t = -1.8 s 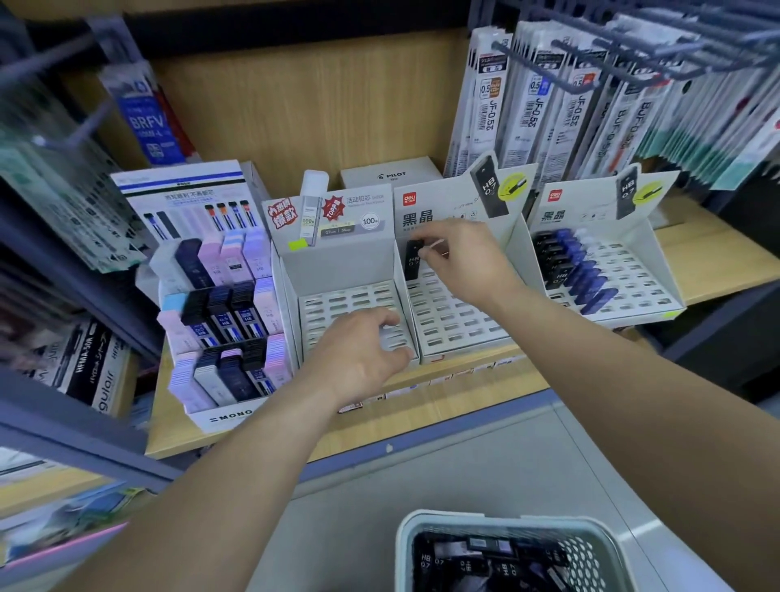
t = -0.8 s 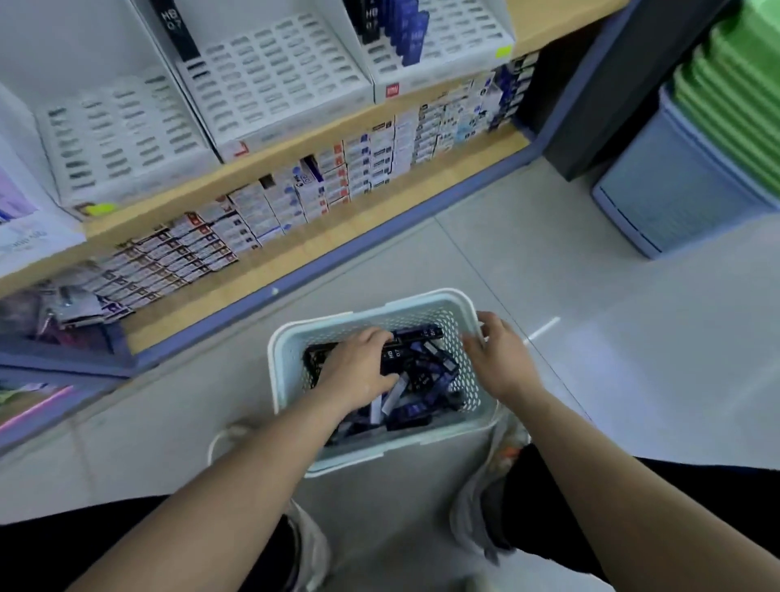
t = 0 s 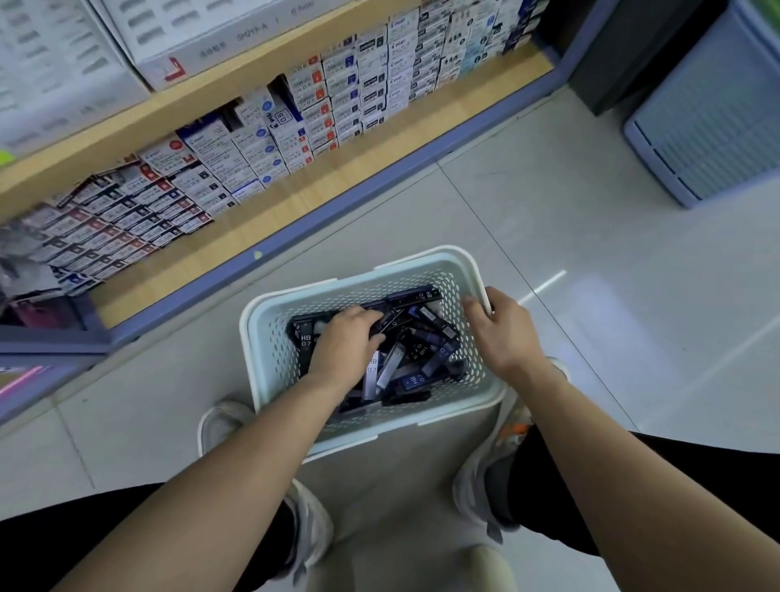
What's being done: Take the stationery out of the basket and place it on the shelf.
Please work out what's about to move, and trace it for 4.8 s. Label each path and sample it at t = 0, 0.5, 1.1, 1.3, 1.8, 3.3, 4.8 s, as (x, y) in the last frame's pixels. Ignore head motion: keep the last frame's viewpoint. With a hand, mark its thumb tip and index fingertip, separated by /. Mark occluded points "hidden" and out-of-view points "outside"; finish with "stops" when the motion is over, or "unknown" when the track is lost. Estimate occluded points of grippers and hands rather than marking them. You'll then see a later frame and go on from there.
blue pencil lead case: hidden hidden hidden hidden hidden (389, 256) outside
blue pencil lead case: hidden hidden hidden hidden hidden (375, 277) outside
left hand: (381, 333)/(378, 309) (424, 327)/(417, 314) (438, 356)/(431, 295) (437, 352)/(427, 307) (440, 359)/(422, 318) (413, 275)/(403, 279) (64, 36)/(87, 31)
right hand: (469, 293)/(473, 318) (469, 291)/(474, 318) (470, 292)/(474, 317) (470, 292)/(475, 319) (470, 291)/(470, 313) (441, 298)/(444, 301) outside

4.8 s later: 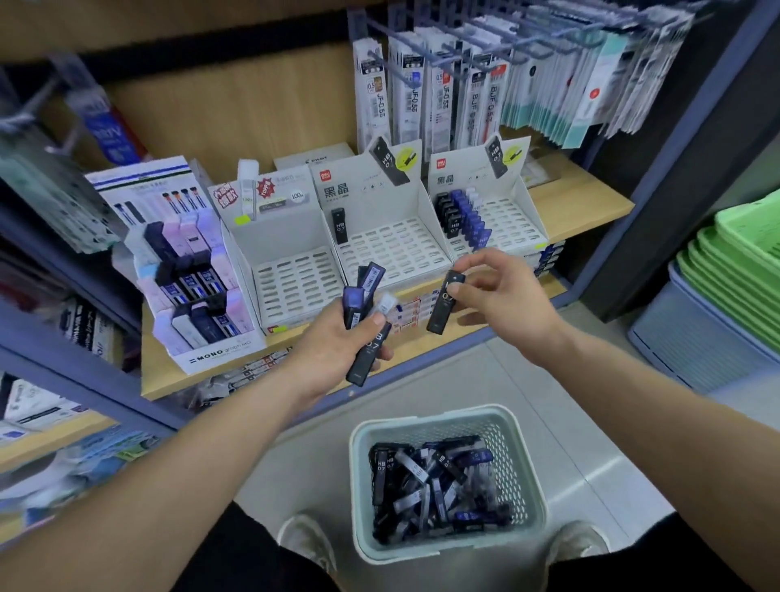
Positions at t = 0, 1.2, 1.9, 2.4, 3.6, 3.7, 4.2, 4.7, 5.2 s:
black pencil lead case: (445, 303) (460, 218) (455, 229) hidden hidden hidden hidden (455, 225) (455, 225)
blue pencil lead case: (369, 287) (385, 221) (386, 227) (392, 230) (412, 241) (418, 241) (433, 252) (503, 198) (488, 185)
black pencil lead case: (362, 278) (376, 215) (379, 221) (386, 223) (391, 222) (392, 221) (386, 229) (415, 230) (408, 222)
clear pencil lead case: (385, 305) (395, 235) (396, 242) (403, 244) (405, 232) (404, 234) (396, 242) (421, 245) (414, 238)
black pencil lead case: (367, 355) (392, 278) (391, 282) (395, 285) (398, 278) (399, 278) (390, 283) (414, 284) (407, 275)
blue pencil lead case: (352, 306) (371, 241) (372, 247) (377, 249) (378, 241) (380, 240) (373, 246) (400, 247) (394, 240)
left hand: (381, 312)/(382, 308) (392, 238)/(392, 243) (395, 243)/(395, 245) (401, 247)/(400, 248) (403, 236)/(402, 233) (403, 236)/(403, 234) (398, 242)/(395, 241) (421, 245)/(418, 245) (415, 239)/(413, 237)
right hand: (453, 288)/(454, 274) (466, 219)/(465, 212) (460, 224)/(455, 219) (394, 219)/(397, 214) (414, 248)/(421, 244) (413, 252)/(417, 236) (427, 242)/(439, 229) (508, 186)/(514, 179) (494, 184)/(494, 179)

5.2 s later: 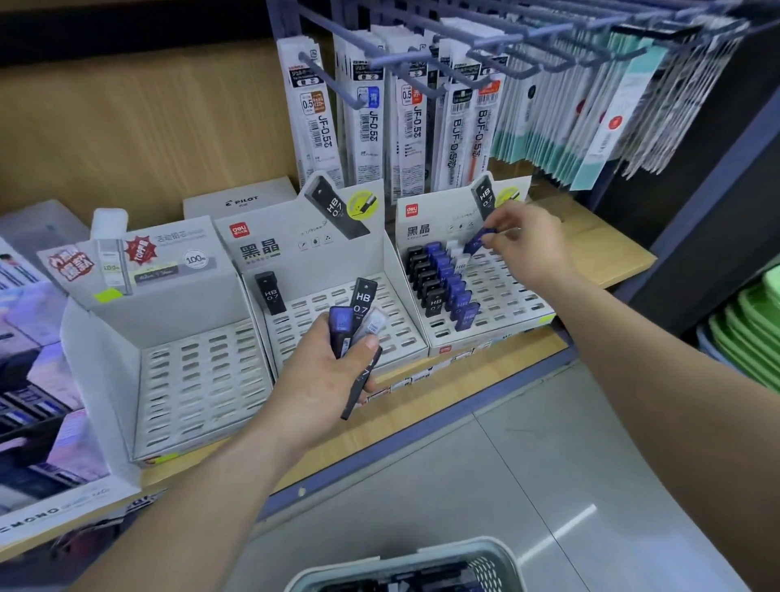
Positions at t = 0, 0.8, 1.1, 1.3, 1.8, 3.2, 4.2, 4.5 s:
black pencil lead case: (362, 303) (359, 303) (367, 307) (394, 318) (420, 318) (443, 305) (439, 312) (437, 315)
clear pencil lead case: (372, 326) (369, 325) (377, 328) (404, 341) (400, 354) (379, 339) (400, 337) (480, 271)
black pencil lead case: (360, 385) (358, 386) (364, 390) (381, 407) (373, 421) (365, 399) stops
blue pencil lead case: (340, 330) (338, 331) (343, 333) (367, 343) (364, 354) (351, 341) (358, 344) (358, 344)
left hand: (372, 329)/(370, 324) (369, 329)/(367, 326) (377, 334)/(374, 330) (399, 352)/(400, 346) (398, 364)/(400, 358) (380, 341)/(382, 341) (388, 346)/(394, 335) (384, 343)/(393, 342)
right hand: (486, 238)/(487, 231) (478, 241)/(464, 239) (463, 262)/(454, 261) (424, 305)/(412, 284) (438, 300)/(446, 290) (453, 302)/(447, 296) (421, 315)/(427, 316) (493, 267)/(509, 246)

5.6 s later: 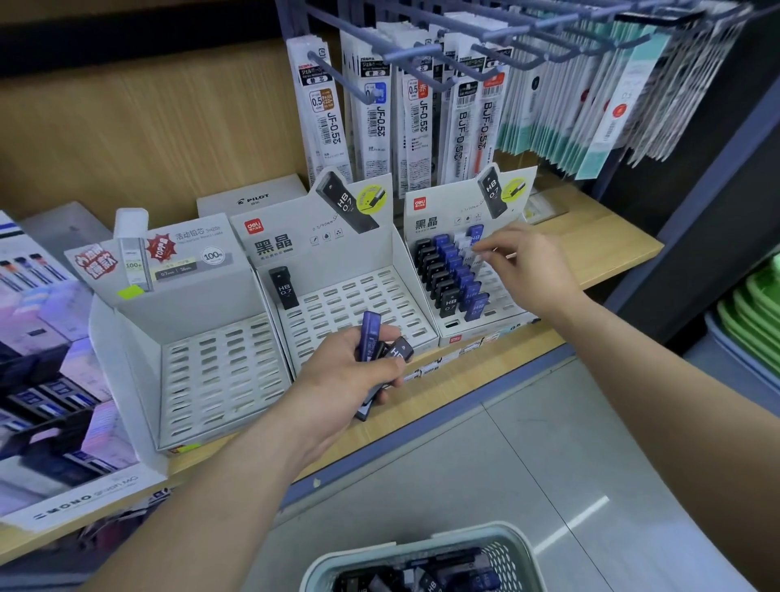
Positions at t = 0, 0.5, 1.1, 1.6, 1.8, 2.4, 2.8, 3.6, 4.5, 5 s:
black pencil lead case: (397, 352) (405, 337) (436, 296) (460, 307) (459, 308) (454, 312) hidden hidden (455, 312) (455, 312)
black pencil lead case: (370, 394) (369, 385) (369, 373) (380, 360) (382, 344) (389, 337) (404, 342) (418, 353) (496, 232) (491, 234)
blue pencil lead case: (368, 336) (363, 327) (364, 331) (369, 334) (367, 332) (373, 334) (379, 339) (373, 327) (389, 334) (391, 333)
left hand: (401, 364)/(400, 336) (408, 348)/(399, 322) (383, 364)/(394, 334) (392, 342)/(400, 330) (389, 332)/(398, 325) (397, 351)/(402, 338) (411, 357)/(411, 341) (397, 338)/(395, 320) (399, 348)/(398, 327) (399, 349)/(399, 327)
right hand: (487, 254)/(474, 249) (422, 312)/(416, 308) (459, 280)/(450, 268) (472, 293)/(468, 288) (469, 296)/(463, 291) (455, 303)/(449, 292) (409, 321)/(414, 324) (422, 355)/(403, 313) (510, 232)/(511, 223) (507, 222)/(498, 215)

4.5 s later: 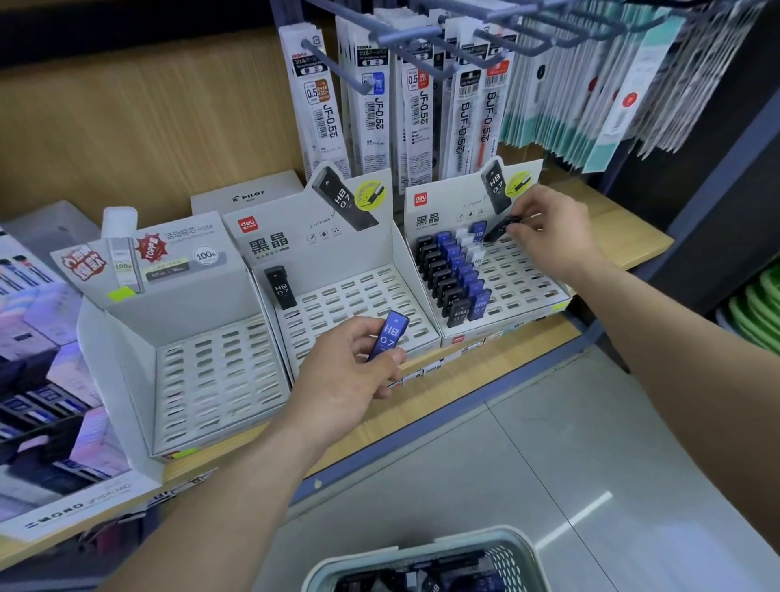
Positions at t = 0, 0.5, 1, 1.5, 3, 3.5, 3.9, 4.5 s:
blue pencil lead case: (389, 336) (391, 334) (399, 330) (484, 259) (488, 237) stops
left hand: (399, 351)/(398, 328) (399, 351)/(400, 328) (399, 353)/(405, 329) (412, 355)/(409, 328) (403, 375)/(396, 344) (402, 371)/(397, 344) (418, 395)/(413, 360) outside/(425, 586)
right hand: (514, 228)/(515, 219) (511, 217)/(502, 211) (472, 264)/(462, 260) (496, 244)/(502, 232) (503, 229)/(494, 227) (493, 236)/(485, 234) (529, 284)/(531, 269) outside/(540, 581)

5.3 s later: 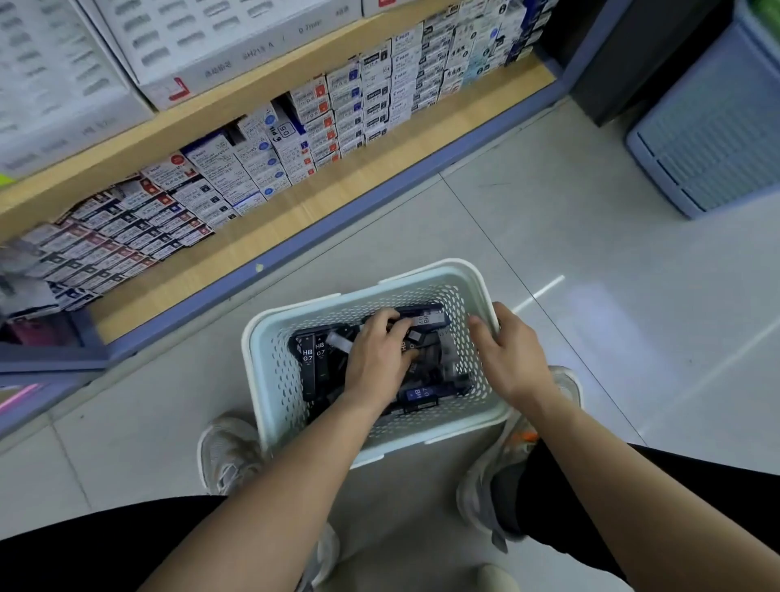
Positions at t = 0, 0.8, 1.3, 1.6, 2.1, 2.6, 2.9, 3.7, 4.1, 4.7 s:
bunch of pencil lead cases: hidden hidden (433, 325) (433, 328) (423, 329) (395, 342) (377, 347) (308, 350) (309, 298) (301, 266)
clear pencil lead case: hidden hidden hidden hidden hidden (411, 329) (400, 321) (473, 299) (427, 366) (412, 370)
blue pencil lead case: hidden hidden hidden hidden hidden hidden hidden (361, 400) (371, 337) (374, 334)
left hand: (411, 351)/(408, 319) (453, 349)/(410, 329) (459, 350)/(411, 321) (459, 346)/(430, 324) (457, 341)/(424, 320) (414, 351)/(395, 329) (408, 342)/(391, 323) (375, 358)/(354, 327) (376, 302)/(353, 286) (347, 261)/(339, 268)
right hand: (474, 314)/(475, 328) (475, 314)/(480, 335) (475, 314)/(481, 336) (475, 315)/(481, 335) (474, 314)/(481, 335) (472, 317)/(480, 332) (477, 313)/(491, 288) (466, 263)/(463, 261) (374, 383)/(389, 394) (367, 369)/(365, 367)

